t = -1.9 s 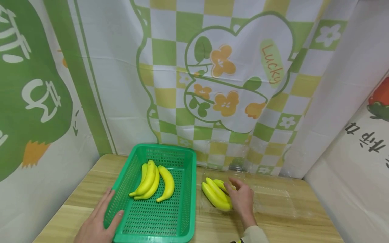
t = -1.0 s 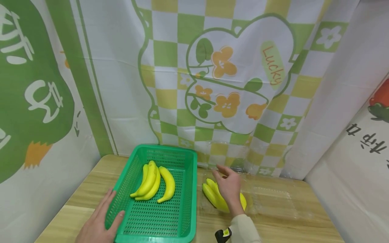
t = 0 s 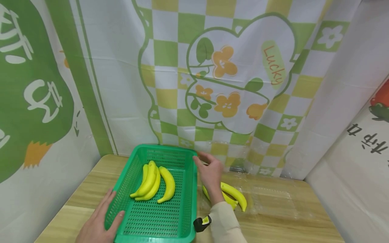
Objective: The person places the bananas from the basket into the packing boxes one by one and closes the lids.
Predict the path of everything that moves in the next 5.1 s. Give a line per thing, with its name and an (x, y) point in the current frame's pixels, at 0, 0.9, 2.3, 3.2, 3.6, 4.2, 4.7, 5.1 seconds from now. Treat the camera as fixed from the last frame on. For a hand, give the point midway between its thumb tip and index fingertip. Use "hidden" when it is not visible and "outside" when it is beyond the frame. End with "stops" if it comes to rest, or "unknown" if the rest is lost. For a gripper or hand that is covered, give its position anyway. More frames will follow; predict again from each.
right hand: (190, 153) (167, 154) (163, 162) (163, 169) (162, 175) (161, 178) (162, 177) (163, 175)

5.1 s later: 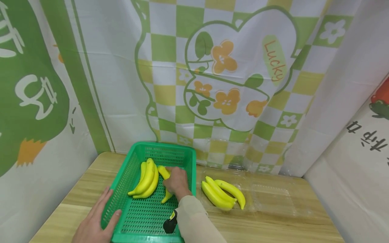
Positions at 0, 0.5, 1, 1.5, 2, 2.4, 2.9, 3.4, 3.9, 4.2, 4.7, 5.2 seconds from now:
yellow banana: (169, 181) (171, 169) (172, 167) (172, 166) (173, 165) (173, 165) (173, 165) (173, 165) (173, 165) (173, 165) (177, 164) (182, 160)
right hand: (161, 173) (161, 160) (162, 157) (162, 157) (163, 155) (163, 155) (163, 155) (163, 155) (162, 155) (162, 155) (166, 153) (171, 150)

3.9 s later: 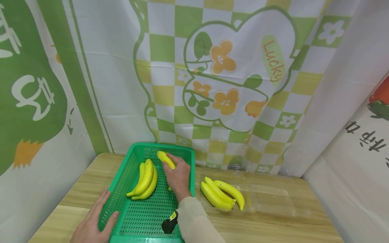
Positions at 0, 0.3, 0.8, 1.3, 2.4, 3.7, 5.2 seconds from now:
yellow banana: (172, 166) (171, 165) (176, 164) (180, 161) (213, 169) (228, 180) (228, 188)
right hand: (161, 156) (161, 156) (165, 154) (170, 151) (201, 160) (215, 173) (221, 171)

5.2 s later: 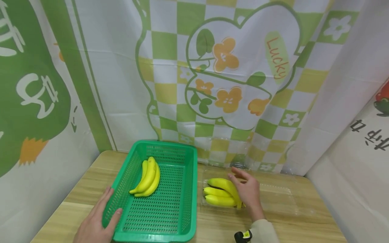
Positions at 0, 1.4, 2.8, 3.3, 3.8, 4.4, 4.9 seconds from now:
left hand: (114, 195) (193, 157) (204, 156) (218, 172) (226, 195) (212, 201) (208, 202)
right hand: (224, 170) (255, 151) (251, 161) (251, 170) (247, 199) (242, 204) (245, 204)

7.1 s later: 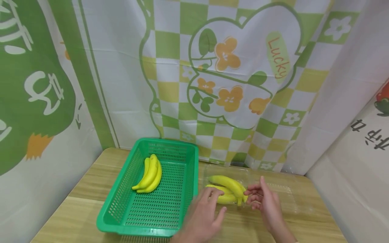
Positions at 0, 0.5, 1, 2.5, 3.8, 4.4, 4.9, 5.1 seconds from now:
left hand: (219, 198) (159, 185) (131, 182) (127, 183) (124, 181) stops
right hand: (247, 180) (241, 162) (221, 147) (162, 138) (155, 146) (154, 147) (155, 150) (156, 152)

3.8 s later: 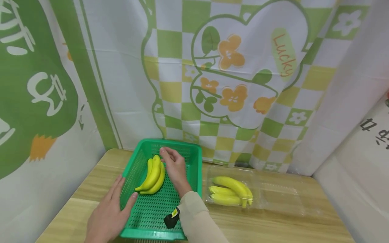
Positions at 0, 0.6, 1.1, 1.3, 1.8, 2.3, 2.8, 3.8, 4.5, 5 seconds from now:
yellow banana: (155, 174) (155, 174) (155, 174) (155, 174) (155, 174) (154, 174) (155, 173) (165, 166) (170, 158) (172, 156)
right hand: (158, 146) (157, 148) (158, 151) (158, 153) (156, 158) (154, 162) (152, 166) (160, 160) (163, 151) (165, 148)

